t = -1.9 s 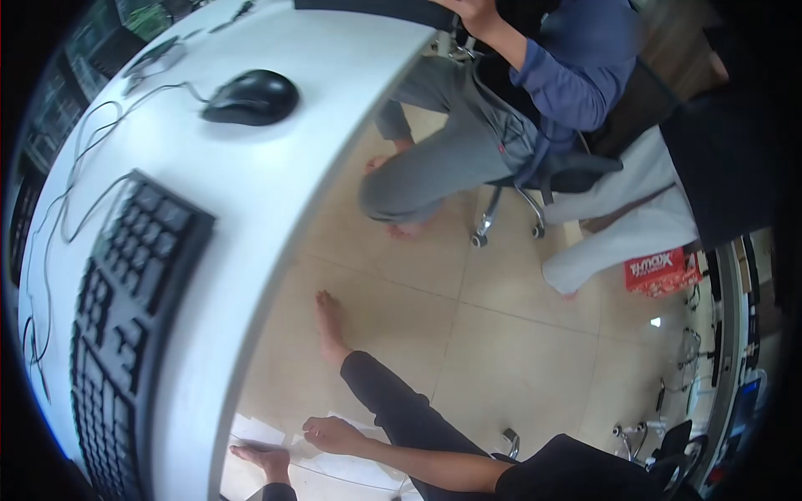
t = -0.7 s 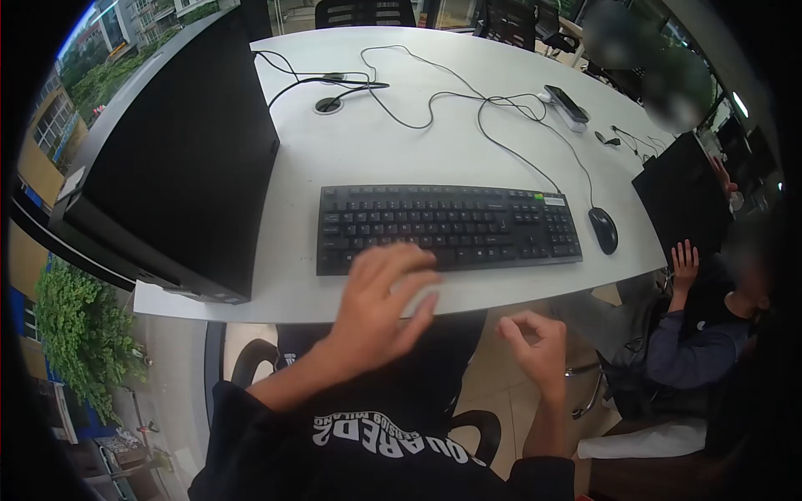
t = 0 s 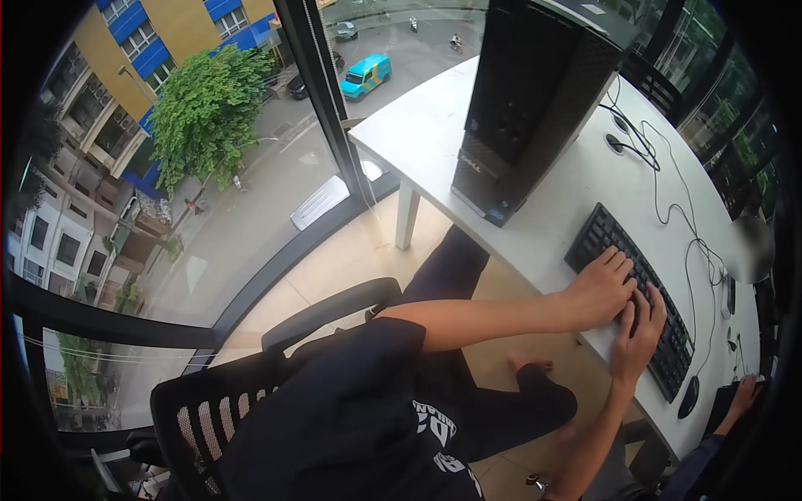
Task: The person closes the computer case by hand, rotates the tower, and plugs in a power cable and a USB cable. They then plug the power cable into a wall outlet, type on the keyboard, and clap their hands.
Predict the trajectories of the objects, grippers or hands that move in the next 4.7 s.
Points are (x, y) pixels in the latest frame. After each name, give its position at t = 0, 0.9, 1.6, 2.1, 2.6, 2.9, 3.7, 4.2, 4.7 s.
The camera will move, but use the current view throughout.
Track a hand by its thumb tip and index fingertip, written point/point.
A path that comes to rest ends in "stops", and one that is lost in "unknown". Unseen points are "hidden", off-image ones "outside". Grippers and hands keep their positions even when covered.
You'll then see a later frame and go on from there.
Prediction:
left hand: (622, 302)/(622, 287) (628, 288)/(626, 270) (620, 301)/(620, 270) (616, 308)/(624, 281) (617, 306)/(626, 279) (616, 302)/(623, 280) (619, 299)/(625, 279) (621, 296)/(628, 271) (618, 299)/(645, 266)
right hand: (632, 306)/(643, 288) (631, 307)/(640, 291) (631, 308)/(639, 296) (624, 313)/(641, 298) (622, 314)/(638, 303) (624, 316)/(646, 303) (621, 316)/(638, 304) (624, 314)/(641, 301) (620, 313)/(647, 295)

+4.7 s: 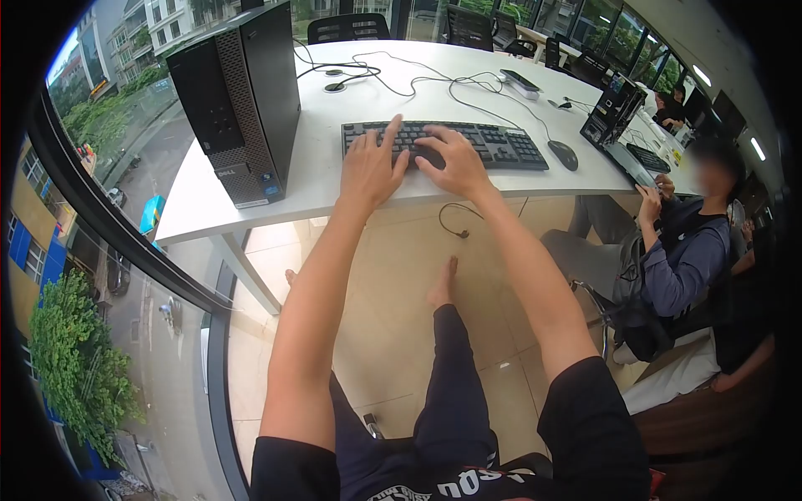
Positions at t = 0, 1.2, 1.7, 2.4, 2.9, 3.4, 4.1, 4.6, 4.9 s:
left hand: (405, 154)/(397, 117) (366, 412)/(361, 406) (365, 289)/(378, 283) (348, 331)/(350, 331) (366, 353)/(390, 343) (413, 384)/(413, 381) (384, 381)/(347, 358) (344, 357)/(346, 371) (381, 390)/(373, 393)
right hand: (420, 161)/(425, 132) (376, 390)/(379, 385) (384, 303)/(385, 285) (418, 345)/(371, 346) (365, 371)/(366, 348) (403, 382)/(392, 385) (382, 383)/(408, 352) (379, 354)/(391, 351) (368, 406)/(377, 403)

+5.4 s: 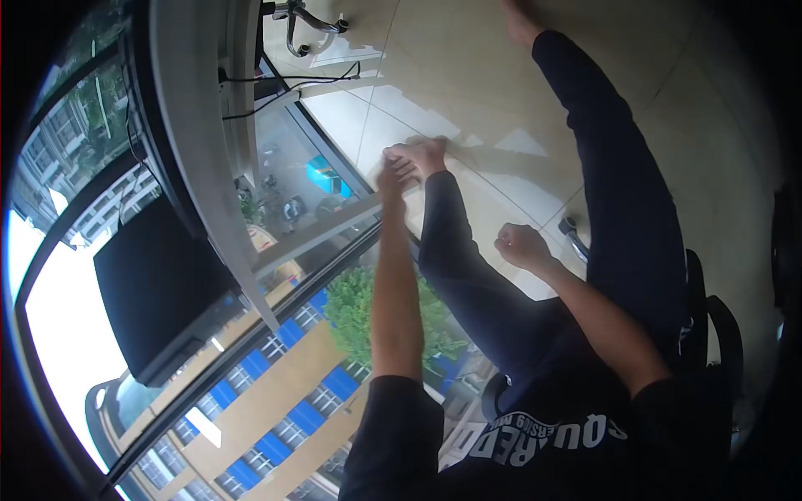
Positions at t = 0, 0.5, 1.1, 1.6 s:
black power cable: (294, 85) (286, 84) (433, 110) hidden
left hand: (385, 156)/(398, 156) (224, 94)/(231, 101) (469, 82)/(465, 90) (477, 134)/(475, 122)
right hand: (498, 241)/(503, 237) (470, 189)/(469, 191) (471, 151)/(474, 157) (446, 159)/(452, 155)

